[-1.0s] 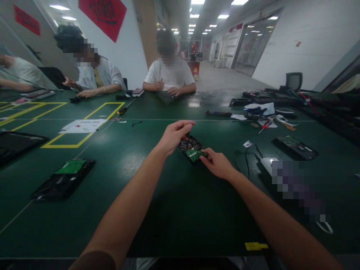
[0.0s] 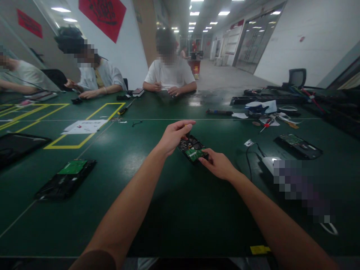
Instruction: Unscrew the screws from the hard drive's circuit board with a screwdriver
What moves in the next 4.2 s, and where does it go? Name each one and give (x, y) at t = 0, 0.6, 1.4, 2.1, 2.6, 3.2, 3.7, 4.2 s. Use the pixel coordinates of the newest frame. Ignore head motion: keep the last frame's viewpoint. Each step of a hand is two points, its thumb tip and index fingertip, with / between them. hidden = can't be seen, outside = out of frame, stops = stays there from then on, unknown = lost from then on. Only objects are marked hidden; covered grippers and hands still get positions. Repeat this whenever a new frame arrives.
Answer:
yellow and black screwdriver: (187, 134) (190, 132) (190, 131) (188, 129) (187, 128) (196, 133) (220, 145) (217, 155)
left hand: (192, 126)/(195, 123) (192, 124)/(194, 124) (192, 127)/(195, 122) (193, 130)/(196, 122) (190, 128)/(195, 122) (204, 136)/(202, 130) (198, 137)/(197, 140) (205, 142)/(204, 139)
right hand: (201, 158)/(202, 152) (201, 159)/(202, 152) (202, 159)/(202, 151) (202, 159)/(202, 151) (202, 159)/(202, 151) (211, 151)/(212, 139) (221, 150)/(221, 139) (217, 156)/(213, 148)

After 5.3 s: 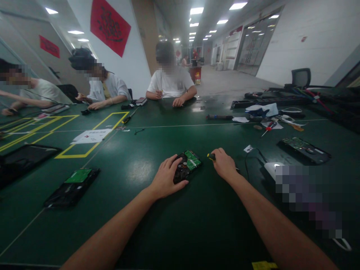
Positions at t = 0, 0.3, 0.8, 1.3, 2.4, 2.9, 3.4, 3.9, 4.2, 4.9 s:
black hard drive with green circuit board: (186, 166) (186, 165) (185, 165) (185, 164) (183, 168) (187, 172) (191, 170) (190, 170) (191, 172) (194, 178)
yellow and black screwdriver: (213, 157) (217, 155) (218, 157) (215, 159) (224, 151) (210, 157) (212, 158) (210, 159) (210, 159) (207, 163)
left hand: (186, 181)/(183, 158) (184, 180)/(182, 157) (183, 180)/(182, 158) (183, 179)/(182, 158) (185, 181)/(181, 161) (192, 190)/(187, 166) (184, 146)/(184, 146) (187, 148)/(189, 148) (188, 150)/(188, 152) (188, 172)/(190, 158)
right hand: (215, 158)/(212, 155) (219, 158)/(216, 153) (217, 158)/(215, 156) (214, 159)/(212, 157) (220, 152)/(219, 150) (210, 159)/(205, 156) (210, 158)/(207, 156) (207, 159)/(205, 158) (206, 159)/(204, 158) (204, 164)/(203, 164)

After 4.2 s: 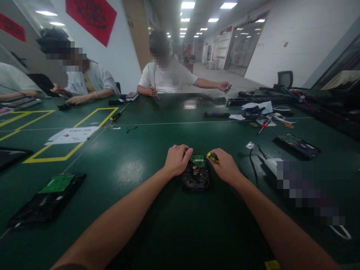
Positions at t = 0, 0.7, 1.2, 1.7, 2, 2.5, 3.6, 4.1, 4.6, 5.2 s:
black hard drive with green circuit board: (196, 173) (202, 180) (201, 180) (201, 180) (204, 177) (204, 176) stops
yellow and black screwdriver: (214, 157) (212, 162) (212, 162) (218, 155) (225, 145) (225, 144) (223, 144) (223, 144) (221, 140) (220, 142)
left hand: (192, 149)/(190, 151) (194, 173)/(193, 157) (192, 212)/(203, 170) (193, 214)/(203, 171) (200, 210)/(205, 167) (208, 209)/(206, 167) (200, 201)/(207, 166) (200, 201)/(206, 167) (202, 196)/(206, 164) (202, 195)/(206, 163)
right hand: (210, 158)/(208, 157) (208, 163)/(207, 163) (207, 163)/(208, 163) (211, 155)/(212, 153) (220, 146)/(222, 139) (221, 148)/(225, 134) (218, 150)/(229, 133) (216, 151)/(226, 134) (217, 148)/(224, 130) (215, 149)/(223, 133)

